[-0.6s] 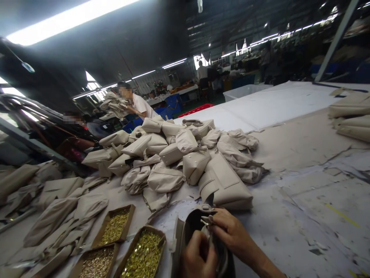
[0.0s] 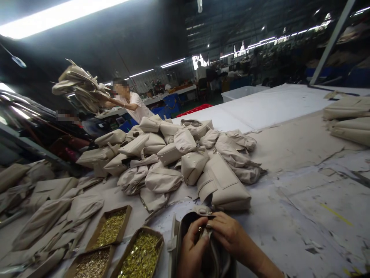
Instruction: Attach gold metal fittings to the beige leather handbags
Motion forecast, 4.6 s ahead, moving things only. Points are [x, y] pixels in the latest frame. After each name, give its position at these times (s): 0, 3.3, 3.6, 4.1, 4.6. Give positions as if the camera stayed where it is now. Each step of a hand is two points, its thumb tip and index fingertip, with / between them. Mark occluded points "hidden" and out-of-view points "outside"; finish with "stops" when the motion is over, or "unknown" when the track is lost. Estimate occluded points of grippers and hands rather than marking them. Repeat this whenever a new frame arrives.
beige leather handbag: [202, 247] [191, 254] [193, 248] [188, 249] [185, 250]
left hand: [207, 234]/[206, 221] [185, 229]/[192, 227] [196, 231]/[198, 232] [196, 234]/[200, 230] [195, 236]/[200, 235]
right hand: [213, 231]/[202, 228] [185, 235]/[193, 229] [203, 229]/[206, 228] [197, 234]/[197, 234] [193, 237]/[195, 237]

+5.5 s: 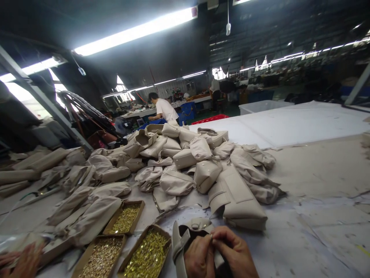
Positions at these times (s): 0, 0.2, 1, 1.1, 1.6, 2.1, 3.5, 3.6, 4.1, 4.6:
beige leather handbag: [199, 251] [199, 250] [205, 255] [207, 255] [215, 250] [217, 251] [205, 269] [206, 268] [206, 266] [206, 265]
left hand: [209, 244]/[214, 238] [213, 248]/[218, 241] [190, 251]/[189, 226] [195, 248]/[191, 219] [201, 220]/[205, 212] [213, 218]/[219, 212] [197, 224]/[199, 227] stops
right hand: [212, 240]/[213, 241] [214, 239]/[214, 236] [210, 233]/[210, 235] [211, 234]/[210, 236] [219, 235]/[217, 232] [222, 230]/[222, 230] [202, 235]/[203, 236] [202, 234]/[203, 235] [202, 234]/[204, 236] [202, 233]/[203, 232]

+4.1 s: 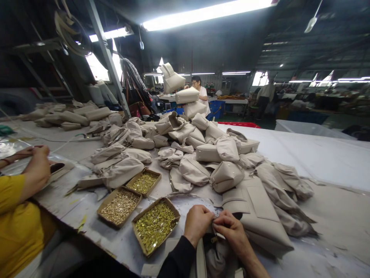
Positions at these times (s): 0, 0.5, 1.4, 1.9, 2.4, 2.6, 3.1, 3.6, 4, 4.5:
beige leather handbag: [212, 255] [212, 253] [211, 255] [210, 257] [210, 256] [212, 253] [211, 253] [207, 248] stops
right hand: [215, 226]/[216, 228] [214, 225]/[215, 224] [213, 225]/[215, 226] [215, 226]/[214, 226] [212, 223]/[212, 220] [217, 226]/[216, 222] [213, 237]/[210, 232] [204, 237]/[205, 236] [205, 235]/[205, 233] [207, 234]/[206, 233]

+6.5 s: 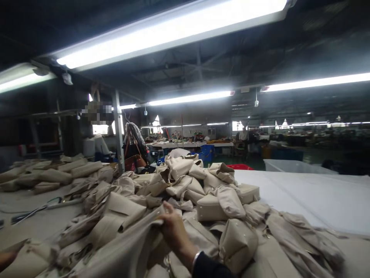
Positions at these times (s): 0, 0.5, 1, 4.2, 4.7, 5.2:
beige leather handbag: [130, 251] [210, 207] stops
right hand: [160, 225]/[156, 223] [210, 211]/[212, 198] [208, 216]/[210, 215] outside outside outside

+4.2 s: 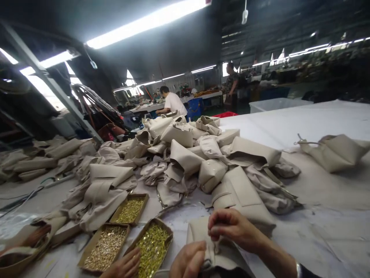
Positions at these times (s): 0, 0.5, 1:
beige leather handbag: [214, 249] [216, 251] [217, 257]
right hand: [209, 231]/[210, 229] [218, 268]/[218, 269] [224, 272]/[225, 277]

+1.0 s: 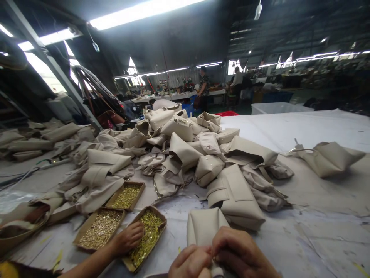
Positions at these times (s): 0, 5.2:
beige leather handbag: [208, 243] [221, 257]
right hand: [214, 255]/[215, 261] [218, 267]/[220, 267]

